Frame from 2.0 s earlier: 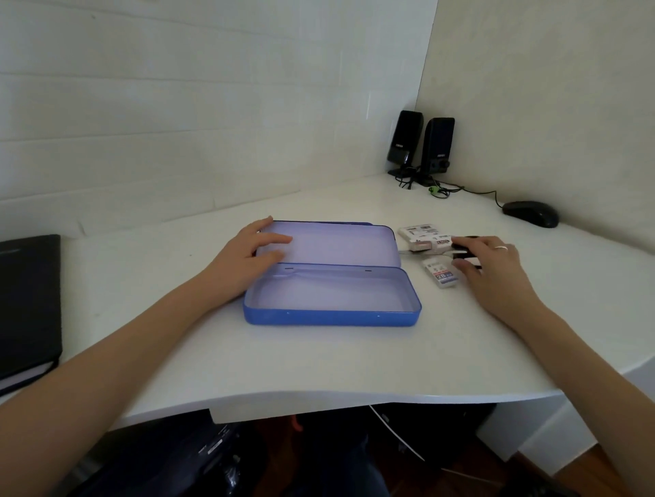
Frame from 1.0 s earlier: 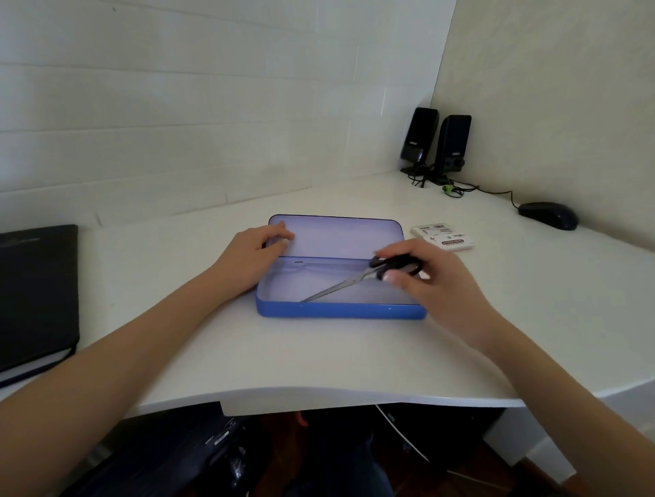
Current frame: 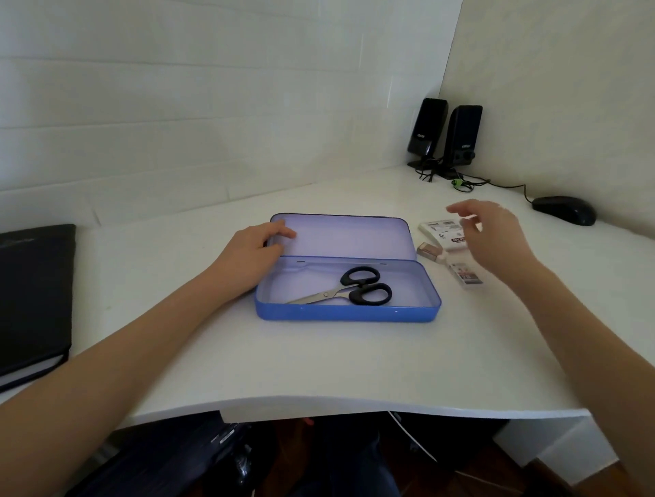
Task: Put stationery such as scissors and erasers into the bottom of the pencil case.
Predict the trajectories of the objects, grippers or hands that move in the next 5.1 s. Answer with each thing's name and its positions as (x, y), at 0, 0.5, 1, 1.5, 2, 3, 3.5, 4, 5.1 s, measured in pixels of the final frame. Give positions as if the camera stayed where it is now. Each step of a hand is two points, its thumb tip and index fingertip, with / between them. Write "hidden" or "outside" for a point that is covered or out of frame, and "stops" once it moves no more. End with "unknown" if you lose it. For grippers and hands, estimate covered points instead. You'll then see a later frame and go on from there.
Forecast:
white eraser with red and blue label: (464, 273) (466, 277) (453, 307) (441, 278) (411, 282) stops
small eraser in brown sleeve: (430, 251) (430, 251) (430, 251) (430, 251) (423, 243) (413, 230) (396, 264) stops
right hand: (467, 220)/(446, 210) (439, 271)/(448, 256) (408, 250)/(422, 251) (433, 302)/(428, 270) (400, 282)/(394, 272) (413, 237)/(402, 222) (394, 266)/(387, 268) (422, 269)/(395, 287) (404, 275)/(392, 281)

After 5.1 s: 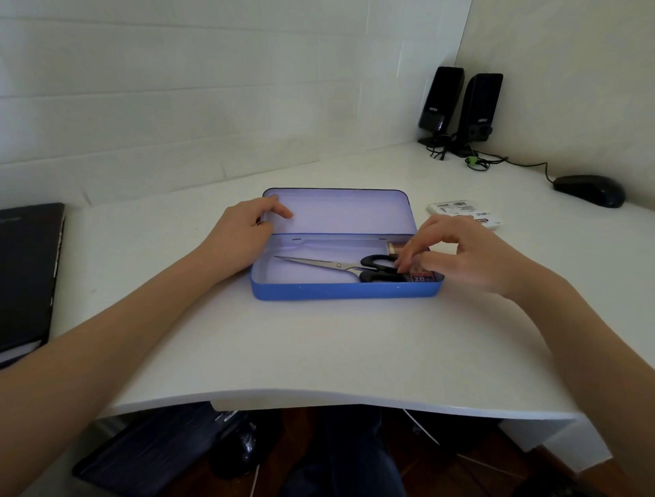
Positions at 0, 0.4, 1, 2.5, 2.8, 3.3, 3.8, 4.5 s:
white sticky note pack: (465, 213) (465, 213) (456, 212) (291, 257) (287, 259) (291, 260) stops
left hand: (258, 220)/(290, 213) (258, 222)/(291, 215) (259, 222)/(290, 216) (268, 216)/(290, 208) (270, 215)/(291, 210) (270, 214)/(290, 209) (266, 214)/(288, 207) (264, 223)/(268, 192)
right hand: (409, 260)/(394, 266) (396, 252)/(395, 279) (439, 218)/(463, 196) (318, 275)/(296, 257) (302, 274)/(281, 258) (308, 261)/(293, 238) (327, 236)/(312, 232) (339, 296)/(322, 216)

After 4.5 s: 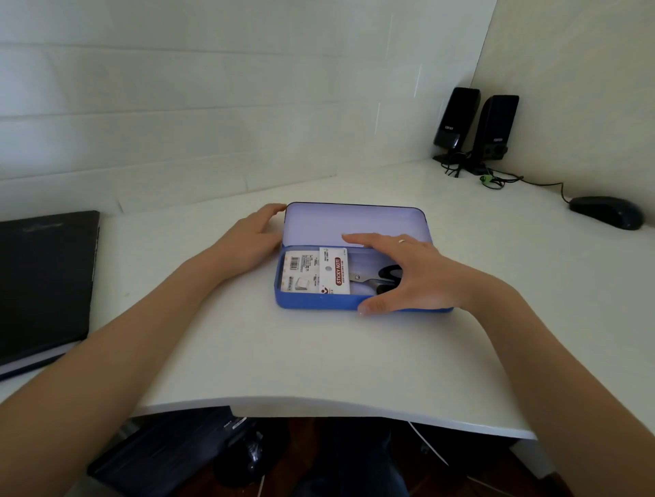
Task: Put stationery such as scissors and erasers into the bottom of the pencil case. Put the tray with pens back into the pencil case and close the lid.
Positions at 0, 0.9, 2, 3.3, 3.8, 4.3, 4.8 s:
blue tin pencil case: (360, 256) (311, 243) (300, 239) (314, 229) (319, 231) stops
blue tray with pens: hidden (393, 226) (401, 194) (313, 241) (318, 244) stops
left hand: (285, 235)/(289, 205) (239, 202)/(247, 193) (224, 209)/(239, 208) (254, 201)/(252, 193) (253, 228)/(272, 196) (251, 218)/(255, 198) (247, 230)/(245, 227)
right hand: (357, 309)/(342, 231) (403, 242)/(397, 208) (398, 208)/(437, 177) (340, 263)/(339, 214) (343, 263)/(339, 224) stops

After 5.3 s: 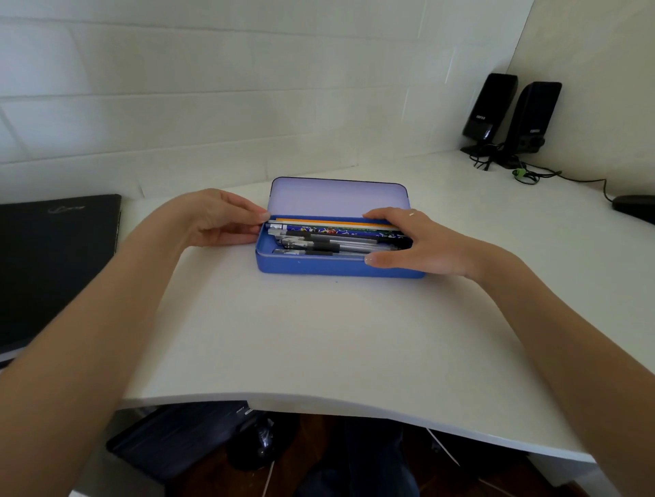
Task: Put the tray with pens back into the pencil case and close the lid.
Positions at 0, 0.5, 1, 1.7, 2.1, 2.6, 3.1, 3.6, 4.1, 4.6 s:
blue tray with pens: (340, 238) (342, 239) (341, 241) (346, 242) (345, 243) (345, 242) (344, 244) (351, 248) stops
left hand: (267, 221)/(265, 217) (265, 236)/(278, 221) (267, 226)/(282, 220) (261, 224)/(280, 221) (275, 223)/(280, 222) (268, 230)/(279, 223) (270, 231)/(277, 225) (263, 238)/(266, 221) (279, 213)/(266, 204) (286, 247)/(284, 230)
right hand: (366, 257)/(360, 218) (370, 259)/(364, 215) (367, 261)/(359, 218) (397, 211)/(382, 199) (398, 262)/(380, 215) (386, 261)/(374, 207) (387, 270)/(371, 221) (396, 217)/(390, 200) (390, 238)/(386, 231) (402, 253)/(403, 249)

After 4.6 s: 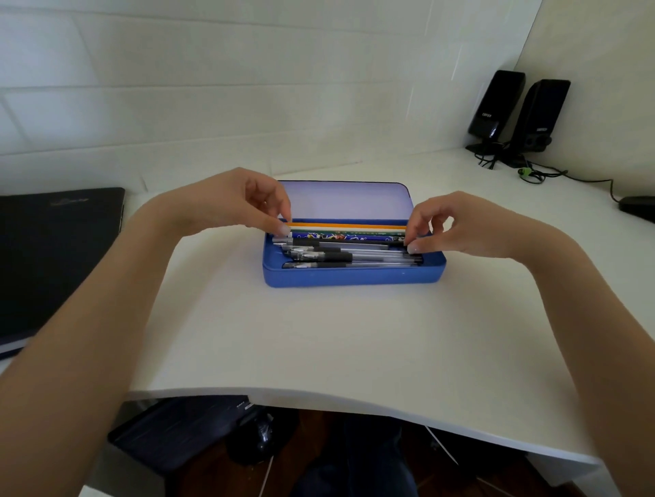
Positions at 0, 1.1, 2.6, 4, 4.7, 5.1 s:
clear gel pen with black cap: (356, 256) (348, 246) (336, 248) (338, 254) stops
left hand: (289, 242)/(287, 225) (293, 262)/(294, 246) (289, 253)/(291, 239) (281, 268)/(290, 249) (285, 262)/(285, 252) (285, 263)/(284, 252)
right hand: (405, 251)/(407, 247) (395, 244)/(407, 252) (388, 233)/(389, 237) (378, 257)/(384, 257) (395, 271)/(408, 261) (395, 266)/(409, 265)

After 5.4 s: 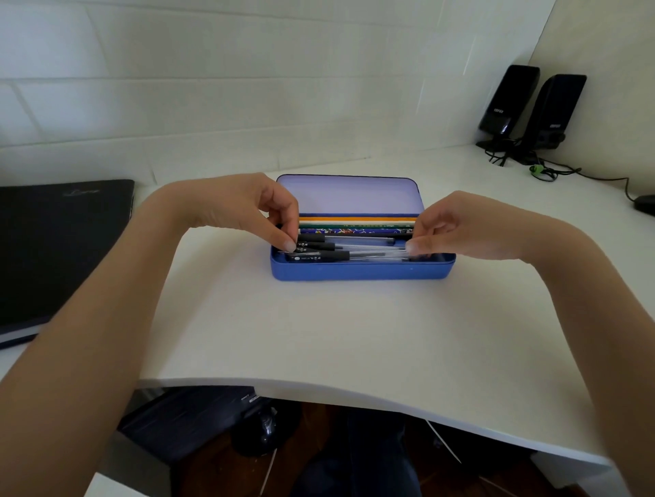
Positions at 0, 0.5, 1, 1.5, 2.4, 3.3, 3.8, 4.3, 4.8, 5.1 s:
blue tin pencil case: (358, 226) (358, 226) (358, 226) (358, 226) (358, 226) (358, 226) (358, 226) (358, 223) (362, 246) (360, 248)
left hand: (294, 253)/(292, 245) (294, 253)/(292, 246) (294, 252)/(292, 246) (296, 257)/(292, 245) (297, 233)/(270, 222) (300, 228)/(269, 217) (295, 200)/(268, 209) (287, 173)/(288, 191) (334, 174)/(341, 201) (360, 222)/(350, 220)
right hand: (400, 245)/(417, 256) (399, 244)/(410, 245) (384, 257)/(399, 258) (379, 255)/(398, 249) (401, 238)/(422, 228) (410, 234)/(430, 230) (426, 190)/(438, 203) (420, 186)/(422, 183) (411, 174)/(394, 195) (383, 206)/(385, 223)

